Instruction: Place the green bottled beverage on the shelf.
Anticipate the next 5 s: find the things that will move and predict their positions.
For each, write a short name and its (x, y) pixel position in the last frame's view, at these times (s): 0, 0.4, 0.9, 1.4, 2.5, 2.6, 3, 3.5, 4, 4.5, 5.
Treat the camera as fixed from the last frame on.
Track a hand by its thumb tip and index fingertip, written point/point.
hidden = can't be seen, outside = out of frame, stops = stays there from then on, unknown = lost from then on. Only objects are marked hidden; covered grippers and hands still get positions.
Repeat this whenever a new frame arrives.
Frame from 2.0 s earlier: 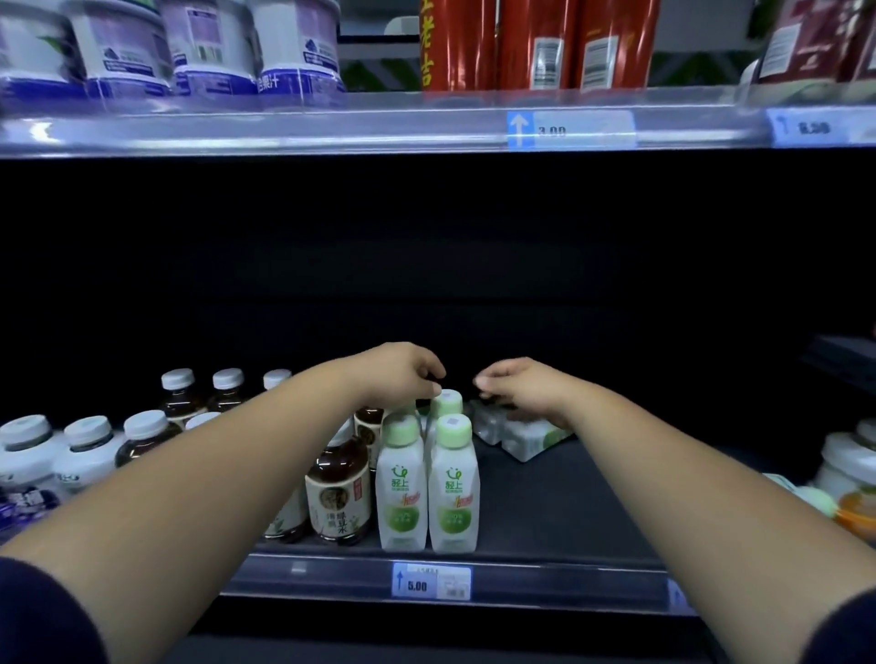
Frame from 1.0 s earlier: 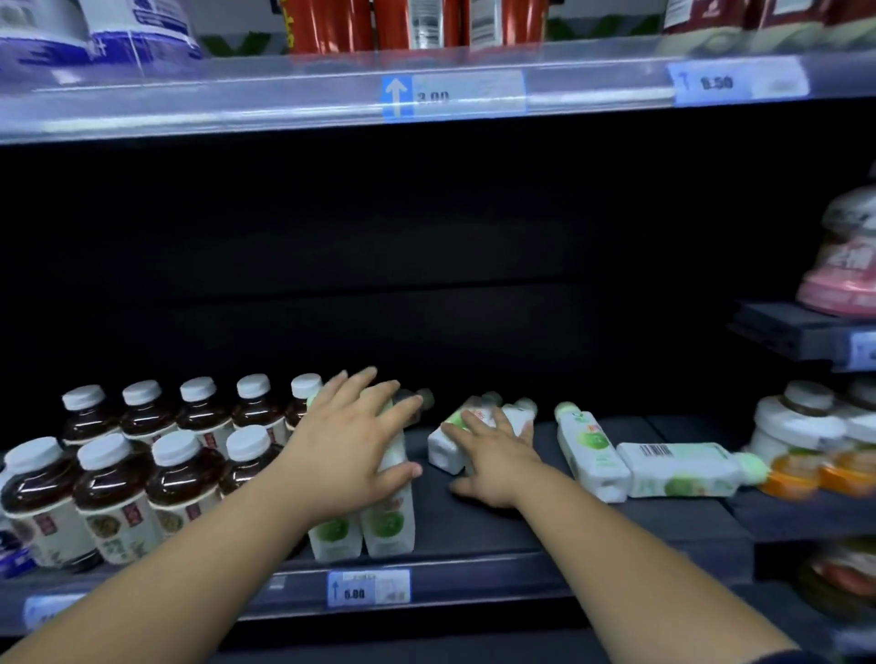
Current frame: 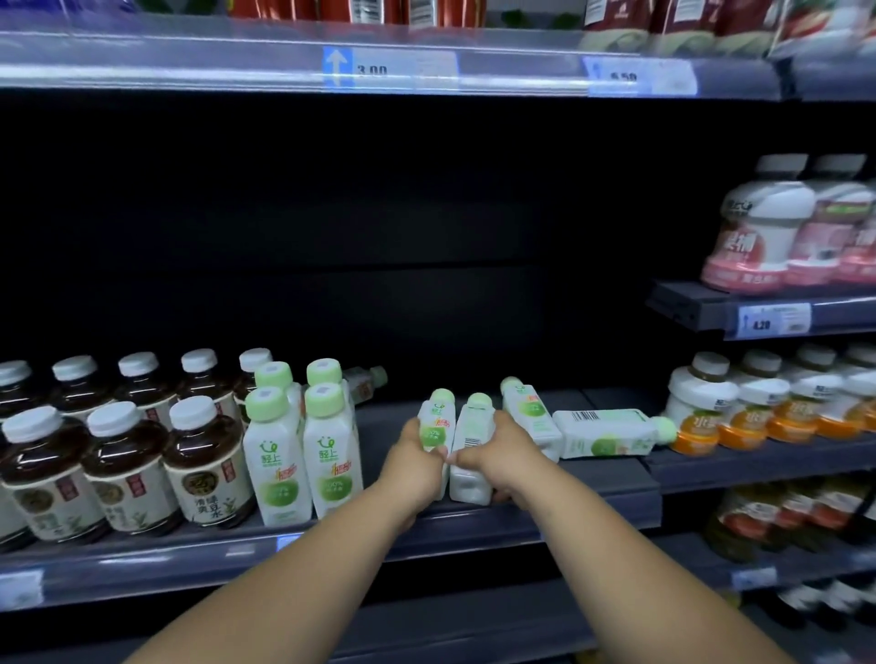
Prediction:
white bottle with green cap: (435, 433) (429, 433) (432, 437) (427, 448) (386, 455) (387, 454) (380, 441) (374, 413) (392, 403) stops
white bottle with green cap: (472, 446) (482, 429) (482, 435) (476, 443) (441, 446) (438, 448) (426, 437) (416, 407) (450, 402) stops
white bottle with green cap: (531, 418) (531, 418) (531, 418) (531, 418) (531, 418) (531, 418) (531, 418) (531, 418) (531, 418) (545, 422) (531, 440)
white bottle with green cap: (612, 433) (612, 433) (612, 433) (612, 433) (612, 433) (612, 433) (612, 433) (612, 433) (612, 433) (638, 431) (665, 411)
left hand: (441, 445)/(438, 422) (449, 489)/(430, 430) (458, 455)/(425, 397) (442, 398)/(448, 374) (396, 407)/(413, 387) (396, 406)/(413, 388) (389, 393)/(405, 372) (381, 372)/(396, 351) (506, 381)/(504, 352) (560, 425)/(518, 403) (540, 450)/(500, 432)
right hand: (446, 455)/(469, 430) (469, 480)/(480, 417) (477, 456)/(485, 398) (468, 395)/(454, 369) (431, 396)/(423, 366) (427, 399)/(418, 371) (410, 383)/(404, 359) (401, 361)/(397, 342) (537, 389)/(533, 371) (663, 437)/(620, 406) (624, 410)/(618, 373)

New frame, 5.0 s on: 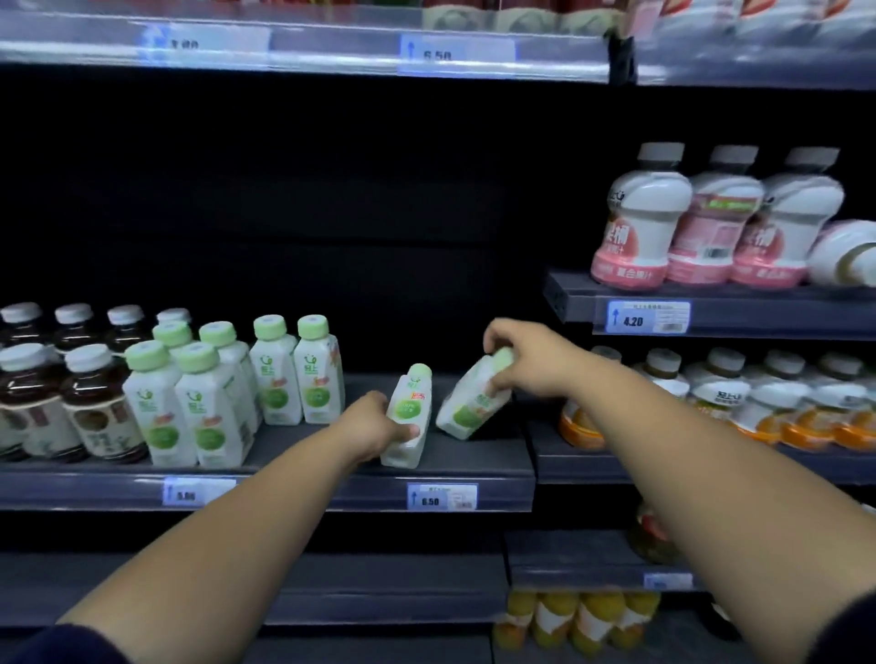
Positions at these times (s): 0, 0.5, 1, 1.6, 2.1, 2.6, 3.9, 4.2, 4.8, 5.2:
white bottle with green cap: (408, 416) (411, 407) (429, 402) (430, 409) (387, 415) (277, 410) (248, 399) stops
white bottle with green cap: (476, 394) (476, 402) (476, 404) (477, 407) (433, 411) (314, 403) (296, 403) stops
left hand: (417, 427)/(391, 406) (411, 441)/(373, 392) (446, 447)/(425, 403) (439, 378)/(448, 343) (396, 384)/(410, 353) (276, 380)/(302, 341) (219, 311)/(239, 321) (271, 326)/(287, 311) (251, 352)/(288, 325) (217, 401)/(253, 321)
right hand: (492, 395)/(491, 359) (461, 368)/(460, 340) (461, 372)/(459, 344) (469, 364)/(457, 343) (422, 368)/(419, 342) (312, 361)/(312, 344) (270, 330)/(298, 315) (283, 326)/(308, 313) (258, 413)/(289, 310) (247, 412)/(268, 309)

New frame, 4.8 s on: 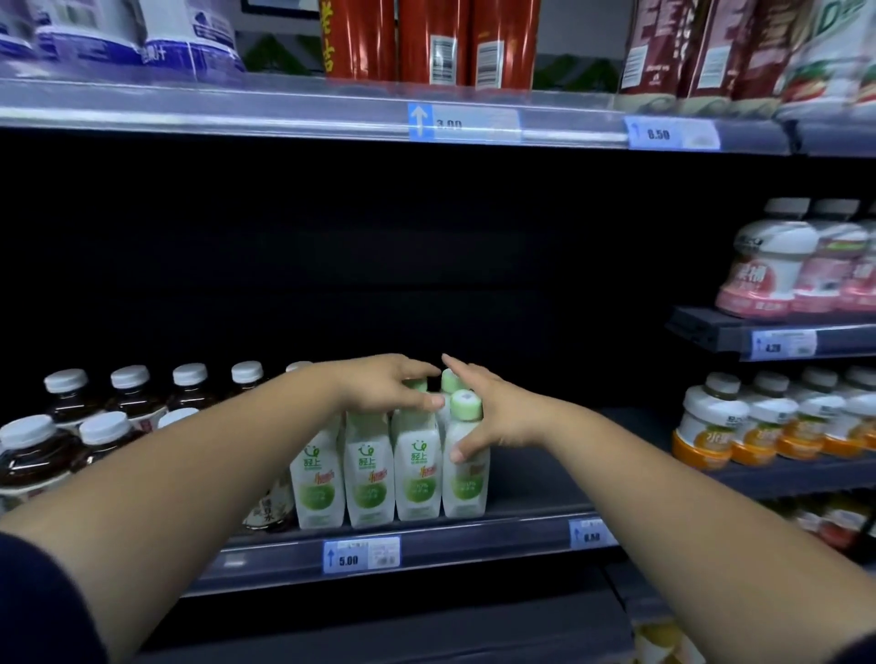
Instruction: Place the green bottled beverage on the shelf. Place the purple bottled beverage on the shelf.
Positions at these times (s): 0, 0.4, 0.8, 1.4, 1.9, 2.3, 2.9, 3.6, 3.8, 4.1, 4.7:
left hand: (448, 400)/(437, 370) (408, 452)/(413, 369) (380, 462)/(376, 369) (357, 573)/(355, 461) (34, 635)/(12, 468) outside outside outside outside outside outside
right hand: (450, 461)/(444, 355) (437, 461)/(430, 356) (428, 467)/(424, 368) (432, 544)/(425, 438) (283, 583)/(287, 463) outside outside outside outside outside outside

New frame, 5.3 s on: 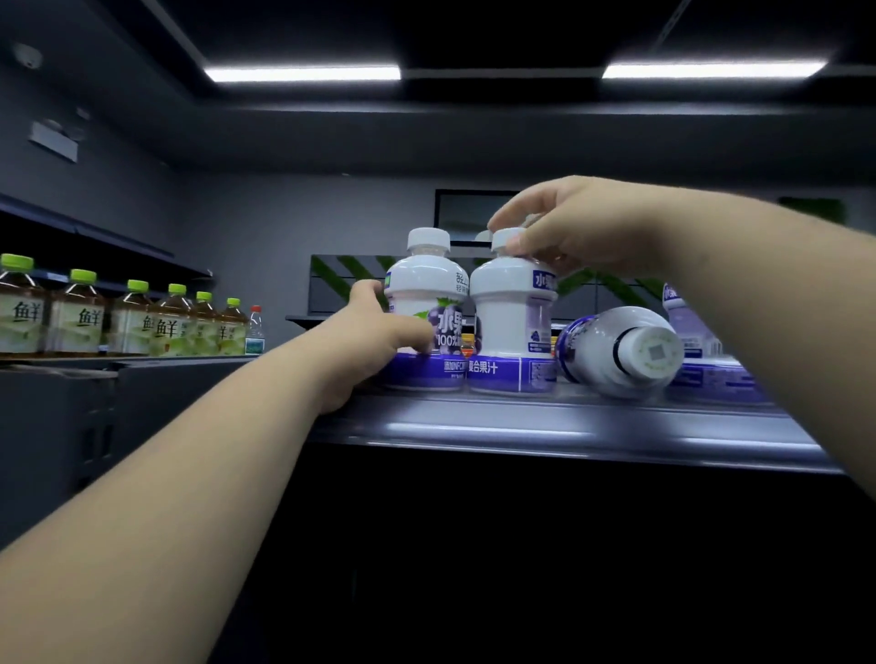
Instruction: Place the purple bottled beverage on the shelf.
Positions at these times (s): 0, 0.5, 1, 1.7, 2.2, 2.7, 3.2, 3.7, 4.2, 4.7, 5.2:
white and purple juice bottle: (427, 309) (419, 307) (403, 309) (380, 304) (392, 298) stops
white and purple juice bottle: (513, 312) (505, 310) (486, 310) (466, 308) stops
white and purple juice bottle: (619, 352) (619, 352) (619, 352) (619, 352) (619, 352) (640, 346) (571, 315) (559, 314) (547, 317) stops
white and purple juice bottle: (705, 349) (705, 349) (705, 349) (705, 349) (705, 349) (786, 322) (742, 318) (727, 318) (676, 318) (649, 318) (646, 317)
left hand: (445, 341)/(398, 291) (462, 364)/(403, 300) (422, 350)/(367, 255) (408, 357)/(351, 244) (496, 329)/(467, 208) (683, 382)/(676, 326) (622, 234)/(589, 246) (619, 242)/(578, 240) (588, 237)/(578, 238) (583, 235)/(578, 237) (577, 230)/(556, 236)
right hand: (496, 249)/(490, 244) (470, 254)/(487, 254) (466, 292)/(465, 255) (442, 290)/(448, 251) (555, 266)/(549, 225) (682, 290)/(693, 232) (675, 290)/(658, 233) (651, 292)/(648, 237) (650, 291)/(640, 247) (632, 298)/(627, 249) (615, 294)/(634, 246)

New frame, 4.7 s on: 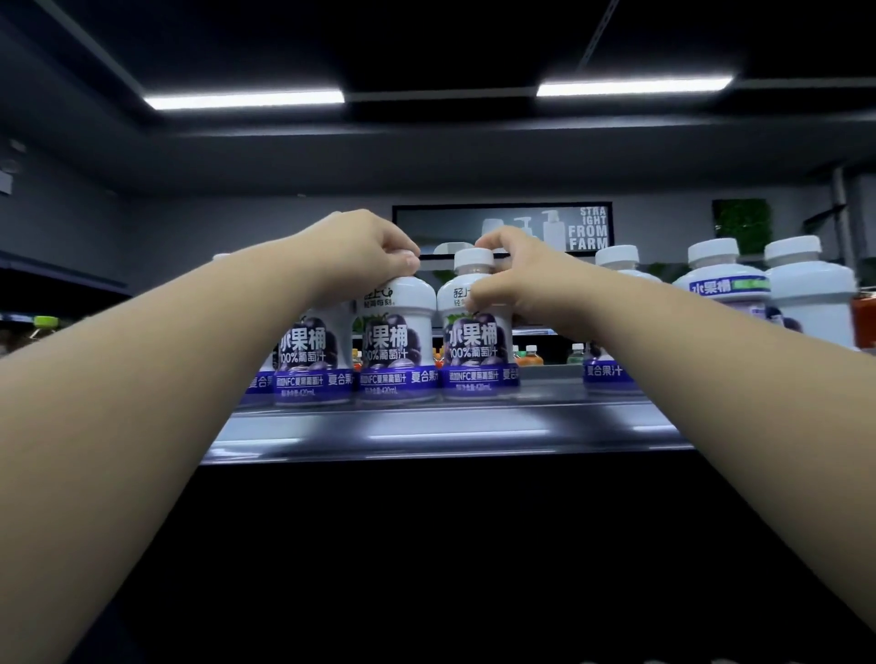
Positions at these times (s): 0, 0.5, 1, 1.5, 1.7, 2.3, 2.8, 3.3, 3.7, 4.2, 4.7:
white and purple juice bottle: (620, 312) (620, 312) (620, 312) (620, 312) (645, 314) (625, 312) (611, 317) (629, 316) (628, 316) (618, 322) (588, 321)
white and purple juice bottle: (720, 278) (720, 278) (720, 278) (720, 278) (682, 313) (645, 315) (636, 317) (647, 317) (650, 317) (654, 318) (631, 317)
left hand: (419, 254)/(424, 255) (414, 250)/(404, 255) (451, 246)/(435, 228) (625, 308)/(614, 242) (663, 328)/(613, 248) (682, 355)/(571, 304) (692, 346)/(555, 292) (647, 343)/(598, 240) (641, 366)/(615, 257) (627, 300)/(622, 272) (612, 305)/(590, 265)
right hand: (464, 308)/(467, 263) (441, 306)/(476, 260) (478, 260)/(492, 246) (649, 275)/(647, 245) (715, 287)/(714, 249) (694, 346)/(718, 287) (668, 346)/(704, 268) (689, 338)/(729, 231) (687, 356)/(711, 245) (676, 305)/(657, 272) (655, 307)/(639, 275)

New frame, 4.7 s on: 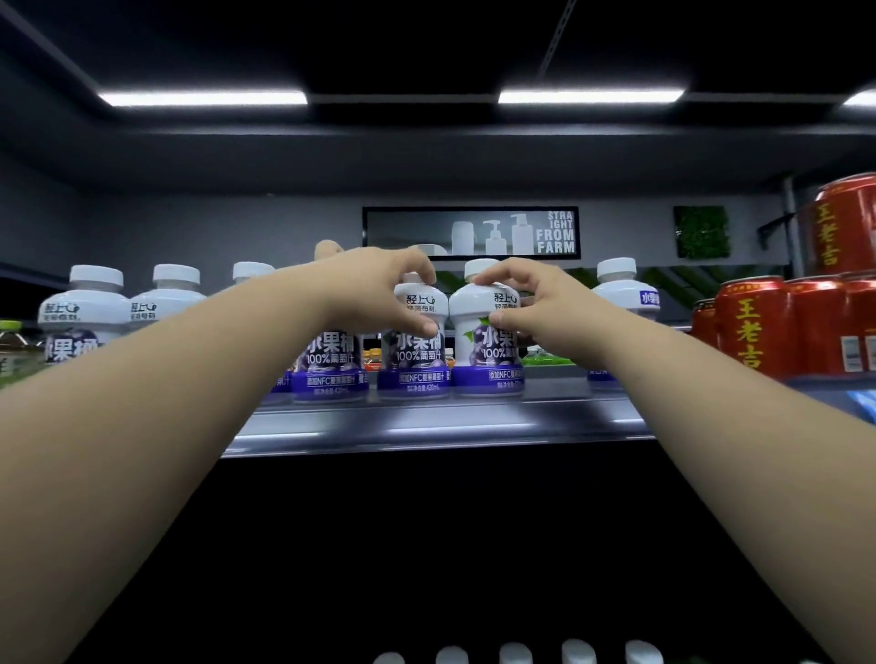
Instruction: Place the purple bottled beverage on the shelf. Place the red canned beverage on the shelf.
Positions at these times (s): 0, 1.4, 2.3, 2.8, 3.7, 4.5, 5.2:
white and purple juice bottle: (413, 331) (321, 330) stops
white and purple juice bottle: (486, 326) (394, 325) stops
white and purple juice bottle: (624, 298) (611, 317) (596, 320) (547, 324) stops
red drink can: (756, 324) (756, 324) (756, 324) (756, 324) (756, 324) (759, 326) (702, 328)
red drink can: (824, 326) (824, 326) (824, 326) (824, 326) (824, 326) (811, 331) (759, 329)
left hand: (439, 317)/(430, 279) (653, 344)/(600, 313) (592, 349)/(580, 285) (517, 369)/(504, 307) (802, 345)/(757, 283) (807, 356)/(709, 303) (744, 362)/(651, 300)
right hand: (489, 318)/(472, 289) (616, 372)/(635, 305) (617, 383)/(620, 324) (549, 381)/(561, 344) outside (813, 300)/(805, 270) (746, 294)/(750, 273)

